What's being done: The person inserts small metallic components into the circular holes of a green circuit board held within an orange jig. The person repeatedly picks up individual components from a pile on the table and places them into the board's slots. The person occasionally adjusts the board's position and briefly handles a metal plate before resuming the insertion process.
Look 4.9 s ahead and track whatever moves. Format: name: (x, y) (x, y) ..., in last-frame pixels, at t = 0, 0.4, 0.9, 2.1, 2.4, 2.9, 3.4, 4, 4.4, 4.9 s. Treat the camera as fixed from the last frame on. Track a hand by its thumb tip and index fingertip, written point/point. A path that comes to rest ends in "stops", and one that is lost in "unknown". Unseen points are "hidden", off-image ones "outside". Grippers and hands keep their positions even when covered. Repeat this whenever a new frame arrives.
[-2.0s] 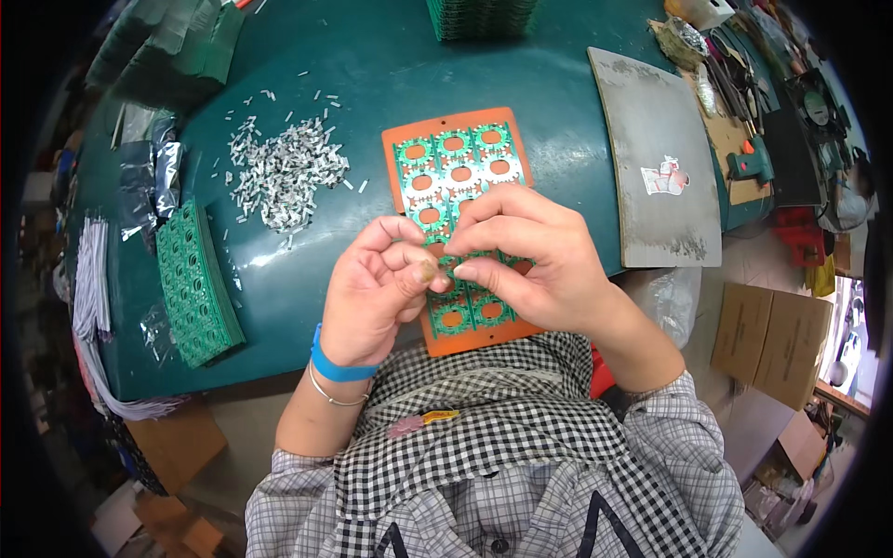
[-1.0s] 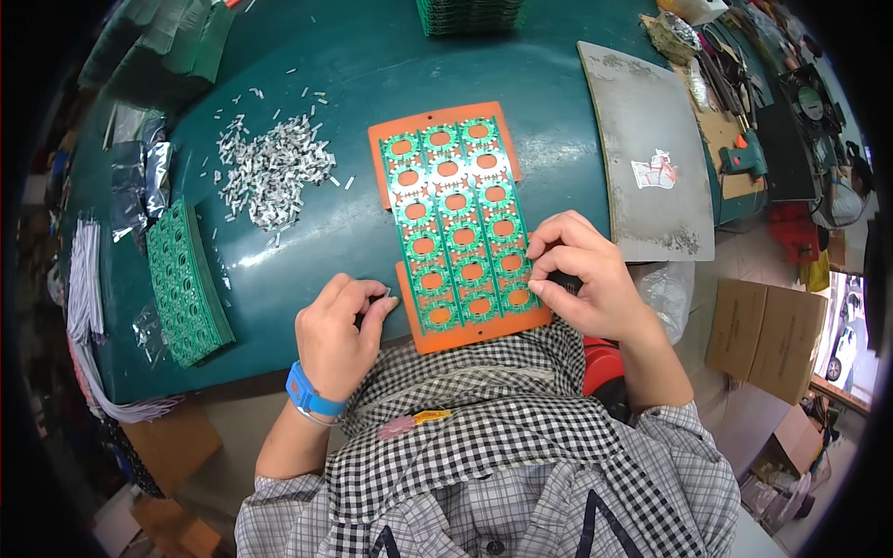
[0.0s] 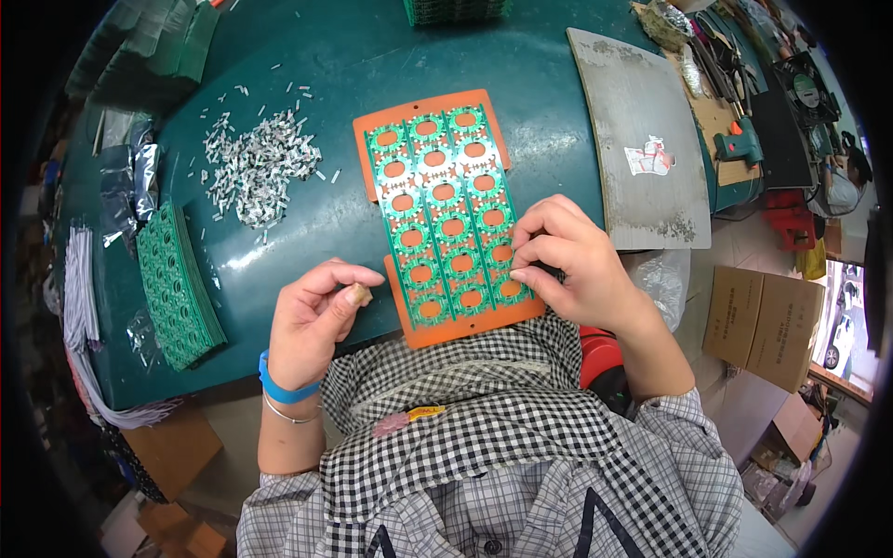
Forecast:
orange jig with green circuit board: (449, 219) (449, 219) (449, 219) (449, 219) (449, 219) (449, 219) (449, 219) (449, 219) (475, 215) (551, 153)
left hand: (358, 288)/(374, 279) (437, 366)/(454, 357) (458, 370)/(472, 360) (456, 358)/(476, 330) (456, 358)/(477, 299) (455, 359)/(475, 298) (456, 359)/(477, 299) (474, 377)/(499, 345) (471, 357)/(482, 345) (439, 308)/(441, 302)
right hand: (523, 271)/(532, 264) (519, 272)/(526, 264) (523, 269)/(527, 263) (523, 274)/(526, 266) (524, 269)/(532, 262) (517, 270)/(525, 263) (518, 270)/(524, 264) (522, 172)/(518, 160) (519, 85)/(532, 114) (676, 181)/(648, 187)

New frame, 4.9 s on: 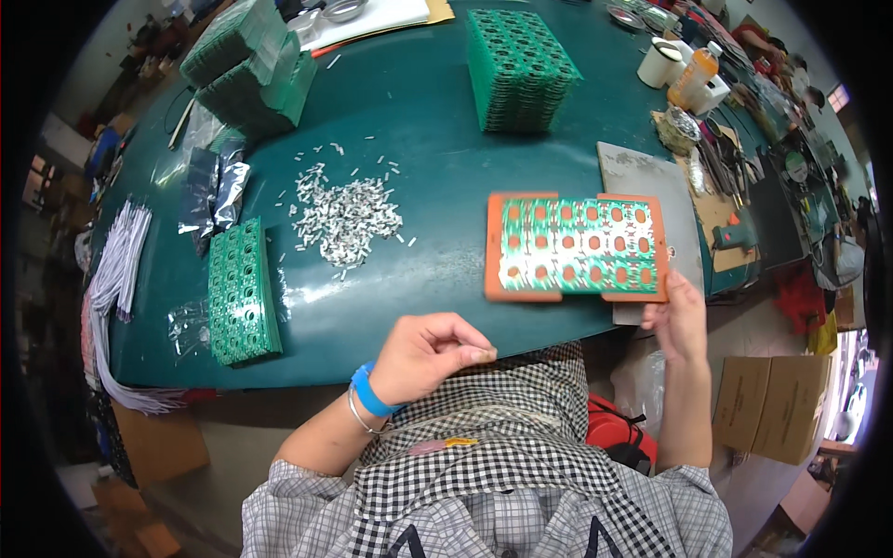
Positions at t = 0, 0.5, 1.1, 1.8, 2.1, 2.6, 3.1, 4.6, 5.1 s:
orange jig with green circuit board: (576, 247) (528, 277) stops
left hand: (481, 353)/(483, 349) (472, 310)/(474, 294) (437, 228)/(439, 211) (433, 226)/(443, 211) (444, 230)/(459, 221) (417, 210)/(461, 209) (446, 244)/(443, 203) (436, 226)/(448, 217) (438, 224)/(452, 218)
right hand: (673, 268)/(651, 275) (507, 402)/(499, 402) (532, 233)/(533, 228) (495, 204)/(500, 201) (495, 203)/(499, 201) (474, 244)/(471, 234) (505, 215)/(510, 210) (504, 233)/(503, 224) (495, 215)/(494, 210)

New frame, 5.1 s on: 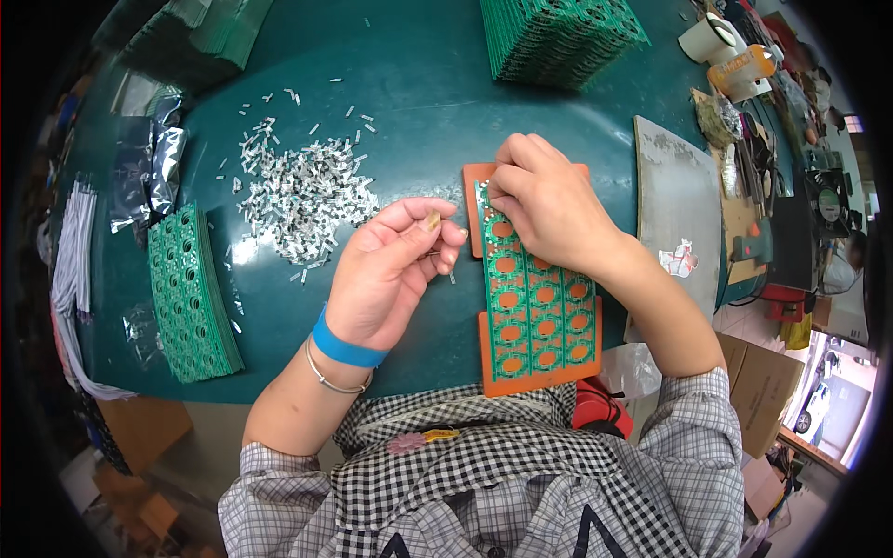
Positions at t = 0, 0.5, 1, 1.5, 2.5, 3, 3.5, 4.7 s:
left hand: (427, 219)/(448, 208) (399, 195)/(449, 174) (470, 243)/(483, 203) (485, 196)/(485, 187) (448, 279)/(441, 269) (437, 261)/(447, 250) (438, 281)/(447, 276) (440, 284)/(441, 274)
right hand: (501, 197)/(501, 191) (475, 256)/(468, 244) (523, 233)/(525, 223) (521, 244)/(530, 238) (512, 244)/(516, 236) stops

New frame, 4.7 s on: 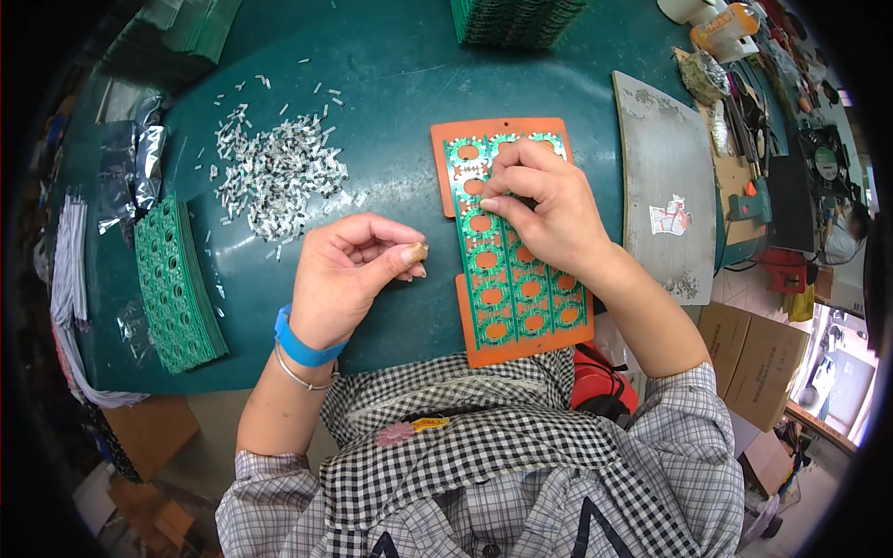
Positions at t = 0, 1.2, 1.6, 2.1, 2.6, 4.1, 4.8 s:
left hand: (413, 248)/(414, 238) (366, 227)/(367, 201) (326, 196)/(319, 188) (360, 221)/(353, 219) (426, 270)/(424, 269) (353, 186)/(356, 170) (436, 267)/(432, 235)
right hand: (488, 203)/(488, 194) (529, 245)/(540, 235) (503, 242)/(514, 235) (498, 236)/(505, 227) (494, 249)/(494, 231) (515, 276)/(522, 273) (489, 296)/(498, 280)

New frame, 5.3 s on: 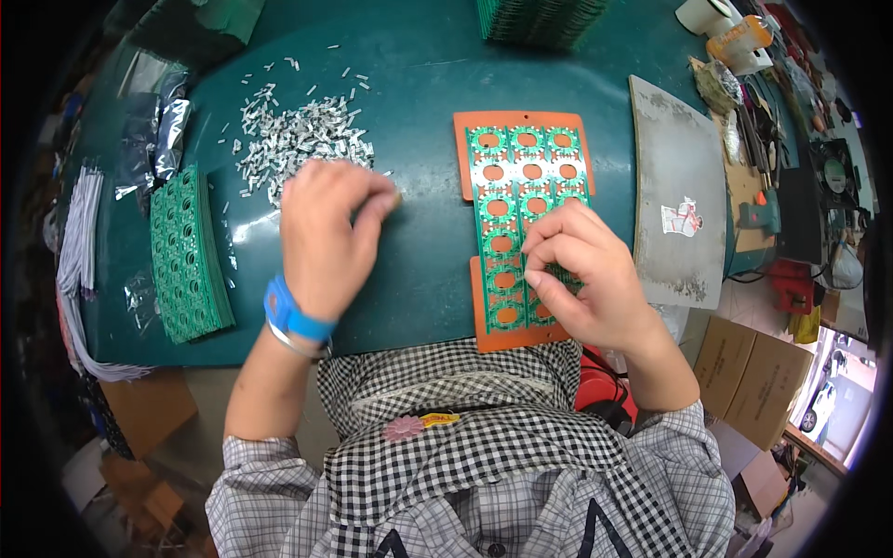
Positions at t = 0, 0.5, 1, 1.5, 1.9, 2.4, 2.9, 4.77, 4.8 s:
left hand: (388, 198)/(387, 193) (383, 168)/(374, 165) (389, 172)/(384, 160) (474, 247)/(479, 204) (343, 145)/(335, 124) (349, 138)/(342, 139) (423, 167)/(425, 152) (366, 147)/(363, 148) (368, 148)/(365, 149)
right hand: (536, 275)/(543, 270) (528, 292)/(536, 291) (521, 310)/(522, 301) (506, 248)/(516, 236) (550, 127)/(556, 126) (541, 127)/(545, 124) (539, 124)/(543, 119) (547, 157)/(554, 153) (547, 157)/(555, 153)

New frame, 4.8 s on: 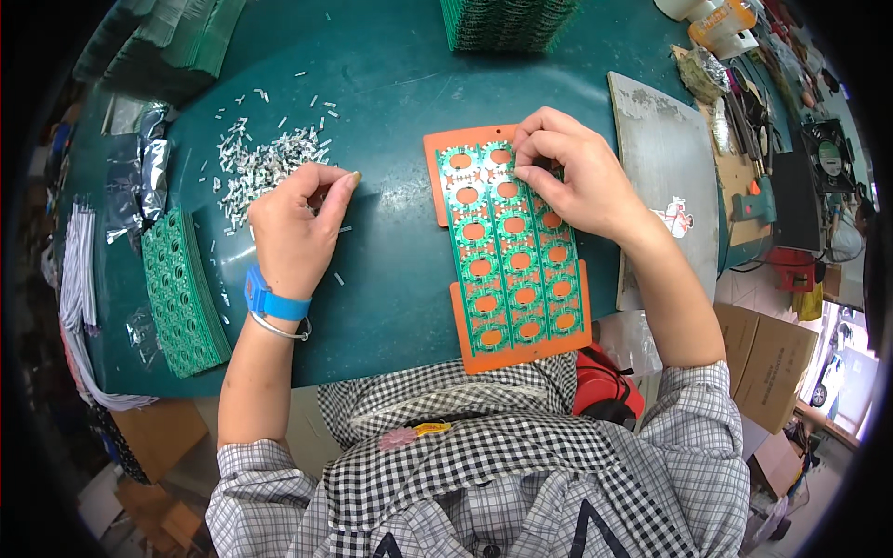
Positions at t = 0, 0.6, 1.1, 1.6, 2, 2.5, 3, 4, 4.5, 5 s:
small metallic component: hidden hidden (447, 286) (504, 286) (541, 279) (601, 329) hidden hidden hidden hidden
left hand: (342, 179)/(340, 179) (382, 211)/(386, 215) (439, 293)/(444, 283) (423, 380)/(437, 364) (396, 361)/(399, 332) (409, 430)/(421, 411) (417, 314)/(423, 297) (414, 381)/(452, 374) (464, 235)/(475, 220) (457, 245)/(469, 224)
right hand: (524, 170)/(532, 166) (512, 196)/(513, 176) (464, 286)/(474, 274) (520, 289)/(523, 275) (557, 275)/(550, 263) (617, 319)/(605, 311) (579, 277)/(574, 272) (524, 192)/(530, 184) (521, 199)/(527, 187) (522, 199)/(529, 186)

